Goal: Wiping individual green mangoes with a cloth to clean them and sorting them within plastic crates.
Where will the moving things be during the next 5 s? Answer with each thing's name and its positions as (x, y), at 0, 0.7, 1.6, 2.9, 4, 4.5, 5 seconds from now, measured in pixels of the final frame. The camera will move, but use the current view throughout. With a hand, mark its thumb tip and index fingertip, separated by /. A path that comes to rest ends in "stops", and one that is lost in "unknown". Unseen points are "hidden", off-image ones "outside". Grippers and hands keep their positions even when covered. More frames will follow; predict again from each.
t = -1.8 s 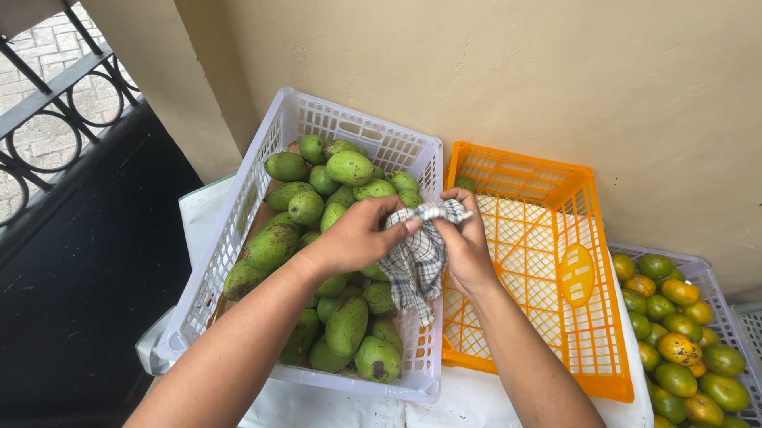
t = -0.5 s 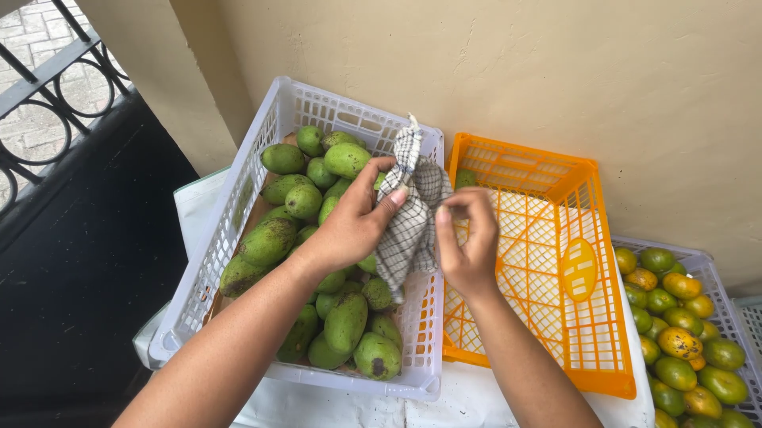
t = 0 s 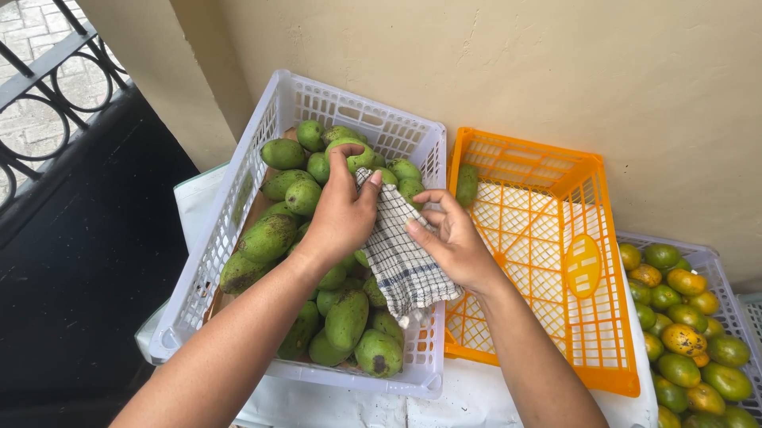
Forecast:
checkered cloth: (402, 252) (423, 241) (417, 213) (396, 210) (433, 207) (432, 223) (412, 212)
green mango: hidden hidden hidden (376, 197) (408, 212) (404, 201) (392, 204)
left hand: (377, 176)/(364, 152) (431, 232)/(412, 187) (366, 201)/(360, 181) (377, 174)/(370, 172) (426, 233)/(408, 185) (402, 204)/(385, 179) (395, 193)/(397, 174)
right hand: (409, 224)/(412, 204) (436, 222)/(433, 193) (422, 215)/(430, 183) (405, 226)/(394, 181) (435, 208)/(418, 186) (438, 203)/(441, 172) (418, 217)/(404, 184)

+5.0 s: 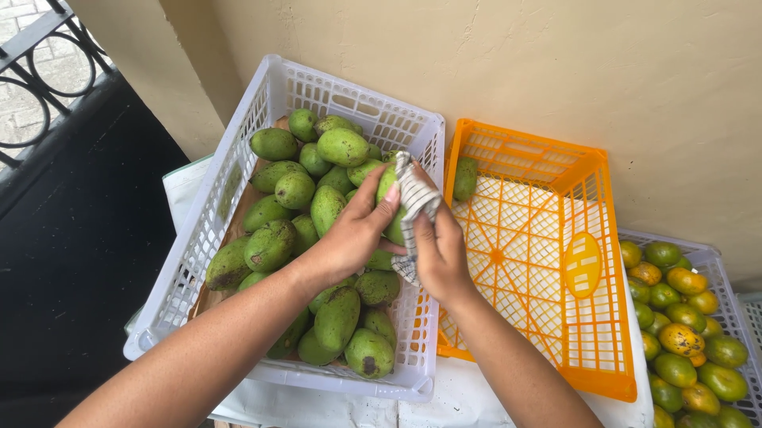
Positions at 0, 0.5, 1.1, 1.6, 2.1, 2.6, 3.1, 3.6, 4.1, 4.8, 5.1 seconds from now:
checkered cloth: (413, 204) (411, 200) (433, 210) (422, 225) (427, 209) (409, 207) (431, 234) (398, 228) (403, 223) (409, 216) (436, 241)
green mango: (392, 196) (383, 182) (411, 212) (390, 192) (399, 199) (391, 181) (410, 224) (378, 189) (389, 193) (389, 211) (411, 230)
left hand: (395, 185)/(398, 164) (390, 178)/(379, 157) (419, 228)/(426, 180) (385, 174)/(375, 165) (394, 184)/(389, 155) (389, 184)/(376, 157) (413, 230)/(421, 194) (372, 158)/(378, 158) (376, 167)/(381, 167) (390, 188)/(395, 183) (427, 251)/(432, 208)
right hand: (419, 210)/(405, 174) (405, 218)/(412, 174) (451, 200)/(442, 172) (432, 200)/(418, 205) (436, 209)/(410, 212) (406, 214)/(425, 167) (454, 201)/(433, 179) (395, 225)/(399, 187) (397, 225)/(411, 176) (404, 218)/(415, 176) (459, 204)/(428, 180)

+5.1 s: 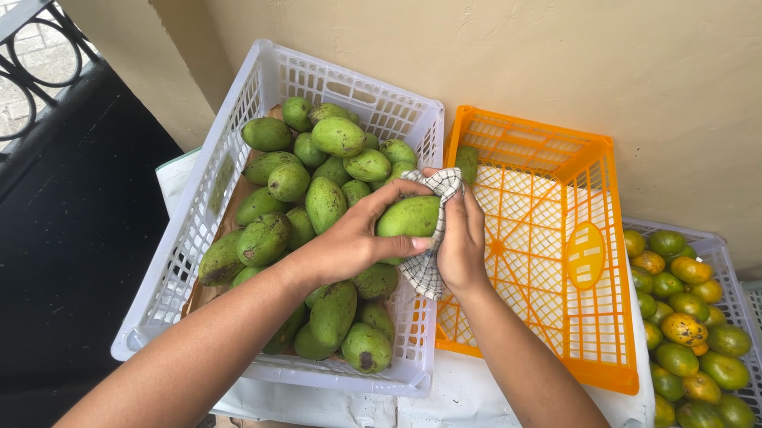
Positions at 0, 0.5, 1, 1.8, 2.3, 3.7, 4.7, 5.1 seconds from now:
checkered cloth: (436, 232) (411, 216) (414, 216) (430, 224) (435, 235) (404, 214) (433, 220) (405, 227)
green mango: (410, 220) (369, 175) (381, 181) (412, 199) (416, 216) (389, 194) (405, 192) (379, 174)
left hand: (426, 243)/(431, 197) (376, 156)/(358, 162) (391, 179)/(381, 154) (391, 188)/(397, 155) (402, 209)/(406, 172) (388, 184)/(400, 156) (407, 207)/(394, 168) (351, 149)/(361, 153)
right hand: (459, 193)/(426, 168) (401, 208)/(412, 175) (413, 210)/(415, 175) (444, 205)/(439, 164) (456, 199)/(430, 174) (408, 211)/(413, 161) (453, 190)/(446, 182) (403, 214)/(407, 188)

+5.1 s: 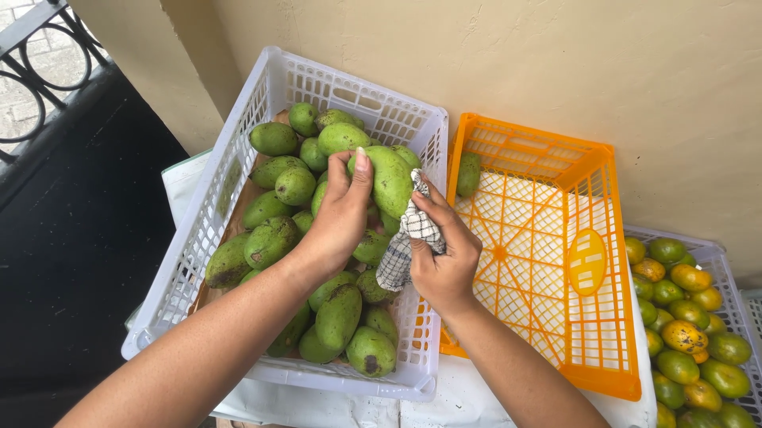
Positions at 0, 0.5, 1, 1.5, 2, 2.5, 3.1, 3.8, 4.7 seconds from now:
checkered cloth: (412, 232) (431, 232) (420, 238) (424, 236) (412, 238) (412, 244) (423, 221) (416, 232) (422, 244)
green mango: (387, 180) (414, 216) (411, 201) (410, 203) (393, 181) (401, 209) (408, 195) (388, 182) (404, 214)
left hand: (360, 155)/(368, 159) (416, 210)/(415, 164) (411, 204)/(424, 163) (390, 171)/(412, 177) (365, 157)/(371, 161) (410, 201)/(417, 183) (412, 202)/(409, 166) (373, 151)/(367, 148) (417, 216)/(384, 174)
right hand: (410, 220)/(414, 194) (448, 206)/(420, 195) (436, 206)/(440, 169) (438, 208)/(440, 172) (421, 217)/(427, 190) (424, 218)/(422, 169) (432, 205)/(443, 163) (421, 220)/(424, 197) (440, 215)/(421, 172)

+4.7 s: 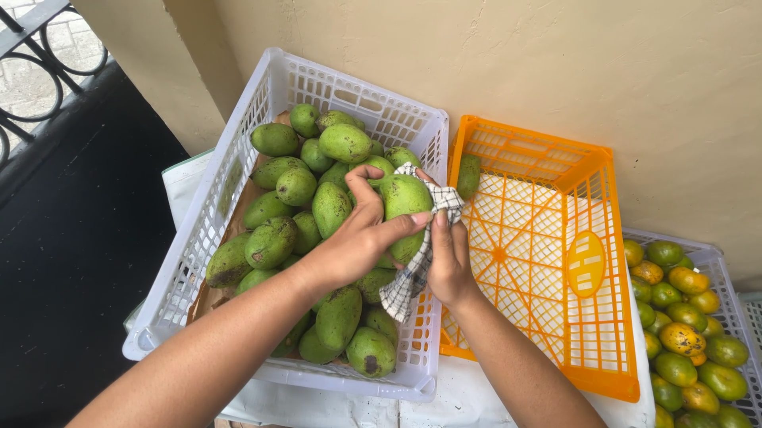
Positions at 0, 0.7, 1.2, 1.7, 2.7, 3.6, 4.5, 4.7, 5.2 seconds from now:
checkered cloth: (424, 244) (437, 235) (414, 228) (419, 240) (424, 236) (407, 229) (412, 250) (420, 248) (438, 234)
green mango: (406, 214) (421, 209) (395, 184) (411, 202) (423, 210) (387, 197) (408, 212) (410, 213) (425, 200)
left hand: (420, 216)/(386, 174) (426, 232)/(422, 168) (383, 168)/(385, 149) (417, 216)/(408, 161) (416, 211)/(413, 200) (371, 168)/(399, 171) (419, 224)/(422, 190) (420, 233)/(416, 184) (421, 234)/(402, 187)
right hand: (442, 215)/(423, 172) (456, 194)/(444, 179) (410, 218)/(417, 185) (437, 214)/(430, 174) (462, 199)/(441, 184) (404, 223)/(403, 183) (433, 204)/(417, 173) (439, 206)/(431, 190) (466, 190)/(447, 195)

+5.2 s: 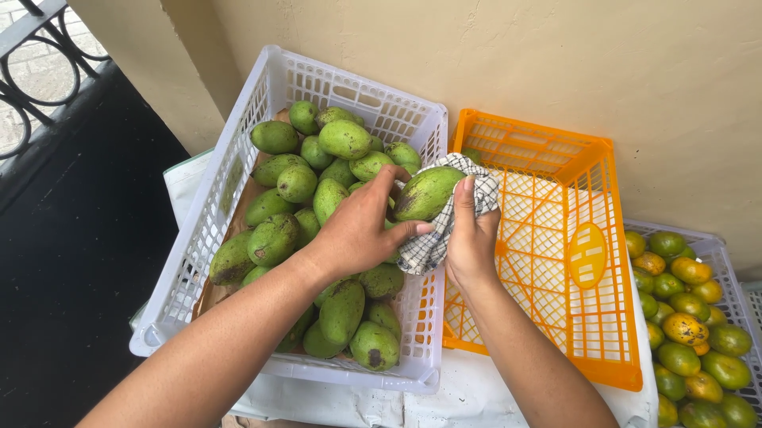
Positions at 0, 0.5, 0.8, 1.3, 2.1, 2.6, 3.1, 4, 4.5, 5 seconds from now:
checkered cloth: (441, 228) (418, 224) (410, 218) (414, 245) (412, 227) (387, 319) (387, 319) (387, 319) (385, 287) (397, 189)
green mango: (427, 194) (400, 173) (399, 171) (409, 204) (384, 164) (390, 167) (406, 189) (392, 177) (378, 167) (383, 172)
left hand: (424, 228)/(405, 181) (380, 155)/(371, 140) (375, 157)/(393, 138) (419, 212)/(426, 155) (376, 162)/(365, 140) (376, 160)/(370, 138) (390, 181)/(399, 142) (371, 155)/(386, 136) (371, 150)/(376, 141) (376, 157)/(388, 152)
right hand: (469, 184)/(449, 189) (404, 209)/(432, 164) (397, 219)/(400, 183) (431, 209)/(426, 171) (394, 208)/(409, 183) (428, 198)/(424, 181) (411, 206)/(425, 164) (400, 216)/(429, 181) (393, 231)/(395, 230) (394, 228)/(389, 180)

